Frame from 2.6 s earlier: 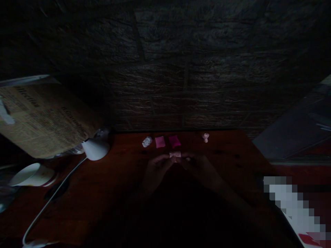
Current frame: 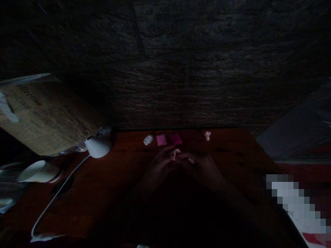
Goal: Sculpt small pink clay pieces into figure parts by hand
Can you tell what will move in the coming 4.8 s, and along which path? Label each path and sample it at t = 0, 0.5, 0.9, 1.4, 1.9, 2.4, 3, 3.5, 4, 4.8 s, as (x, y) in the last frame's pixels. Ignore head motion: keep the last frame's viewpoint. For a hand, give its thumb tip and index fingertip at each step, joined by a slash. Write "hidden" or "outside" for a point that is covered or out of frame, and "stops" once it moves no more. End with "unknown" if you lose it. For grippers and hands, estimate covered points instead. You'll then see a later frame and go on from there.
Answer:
light pink flattened clay piece: (176, 154) (177, 155) (178, 155) (178, 154) (177, 152) (179, 155) (178, 160) (176, 158) (177, 154) (178, 157)
left hand: (175, 154)/(175, 147) (178, 152)/(178, 150) (178, 153)/(176, 147) (179, 154)/(175, 147) (179, 157)/(175, 147) (172, 155)/(173, 146) (172, 158)/(176, 157) (175, 158)/(173, 152) (169, 151)/(171, 147) (177, 154)/(179, 155)
right hand: (178, 161)/(174, 160) (178, 157)/(176, 161) (179, 156)/(178, 162) (181, 152)/(180, 159) (181, 152)/(179, 156) (183, 149)/(180, 158) (179, 154)/(178, 162) (176, 165)/(174, 152) (178, 161)/(176, 151) (174, 161)/(176, 154)

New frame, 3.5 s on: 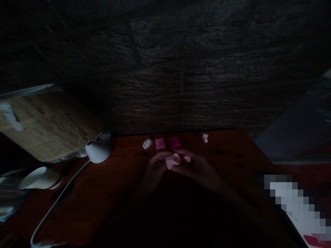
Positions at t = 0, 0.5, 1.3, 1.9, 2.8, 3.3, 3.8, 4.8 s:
light pink flattened clay piece: (173, 161) (175, 157) (175, 160) (173, 158) (171, 158) (170, 152) (171, 153) (173, 154)
left hand: (173, 162)/(171, 156) (167, 154)/(169, 150) (174, 157)/(176, 158) (173, 155)/(175, 157) (173, 158)/(173, 155) (170, 153)/(173, 151) (171, 154)/(174, 152) (177, 161)/(172, 154)
right hand: (173, 168)/(172, 155) (175, 164)/(173, 154) (172, 164)/(173, 157) (173, 164)/(175, 157) (175, 162)/(171, 162) (185, 150)/(179, 153) unknown

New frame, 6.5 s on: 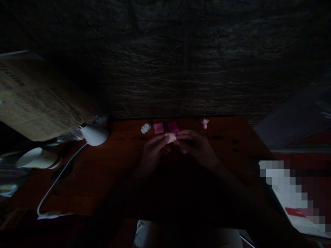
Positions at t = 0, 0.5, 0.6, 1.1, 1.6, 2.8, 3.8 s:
light pink flattened clay piece: (171, 138) (172, 140) (172, 142) (174, 142) (174, 141) (173, 141) (173, 146)
right hand: (175, 143)/(176, 136) (178, 139)/(176, 133) (177, 141)/(174, 136) (177, 141)/(174, 138) (179, 139)/(177, 135) (175, 146)/(171, 138) (175, 150)/(169, 145)

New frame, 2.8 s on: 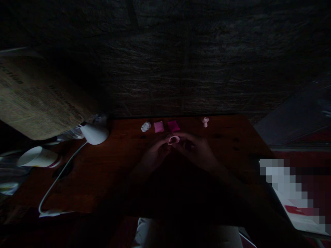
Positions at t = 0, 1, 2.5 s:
right hand: (175, 144)/(171, 136) (175, 149)/(170, 144) (174, 143)/(175, 134)

